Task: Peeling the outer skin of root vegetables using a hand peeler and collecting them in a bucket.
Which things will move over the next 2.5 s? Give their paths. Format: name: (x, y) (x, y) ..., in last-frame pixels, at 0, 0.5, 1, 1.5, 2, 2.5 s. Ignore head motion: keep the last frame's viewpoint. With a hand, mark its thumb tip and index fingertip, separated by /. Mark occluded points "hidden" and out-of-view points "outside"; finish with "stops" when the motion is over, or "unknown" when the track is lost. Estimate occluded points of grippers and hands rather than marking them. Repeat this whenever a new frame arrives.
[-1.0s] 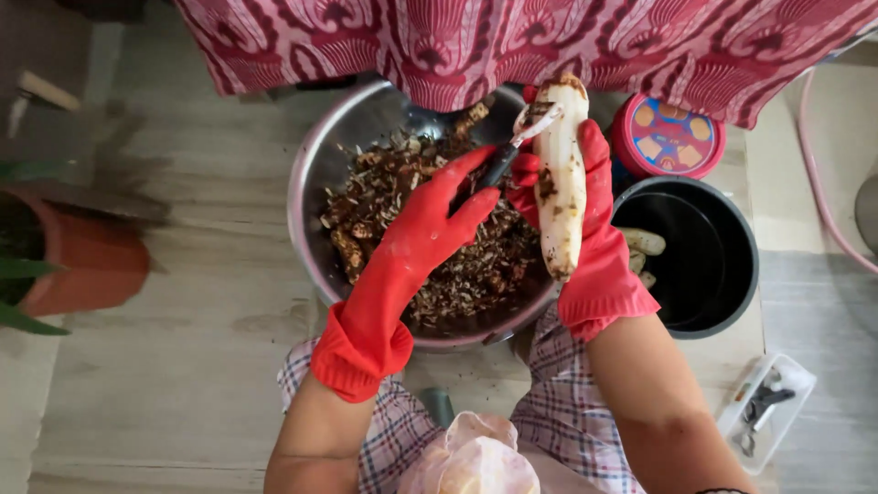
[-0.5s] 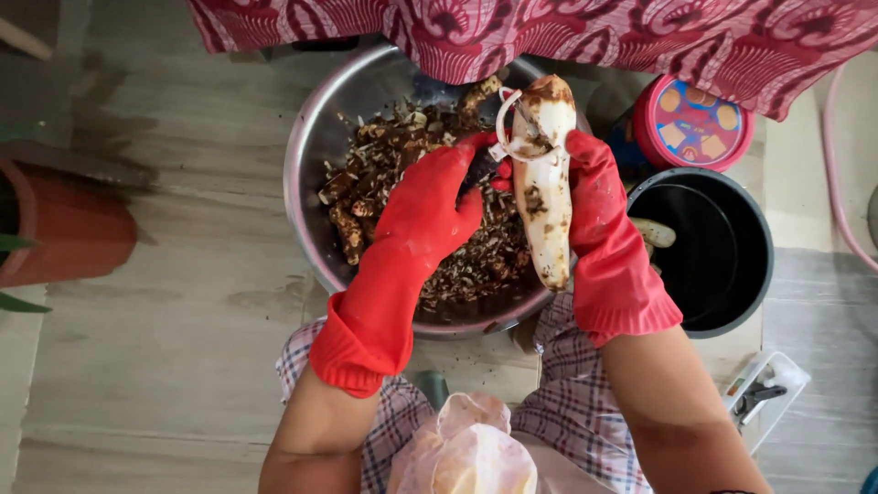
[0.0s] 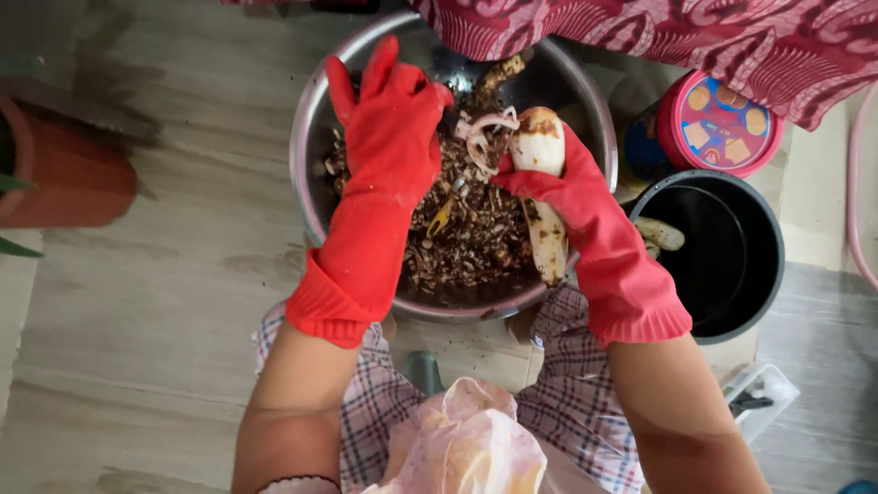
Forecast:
long white root vegetable: (543, 195) (528, 216) stops
pink peeler with black handle: (460, 128) (479, 155) (473, 143) (447, 123) (464, 121) (464, 132)
left hand: (421, 140)/(445, 106) (451, 108)/(461, 126) (464, 103)/(460, 110) (425, 79)/(427, 89) (442, 79)/(434, 83) (445, 87)/(437, 93)
right hand: (509, 186)/(522, 119) (496, 201)/(505, 158) (488, 207)/(488, 152) (506, 186)/(477, 160) (502, 216)/(495, 160) (493, 224)/(482, 172)

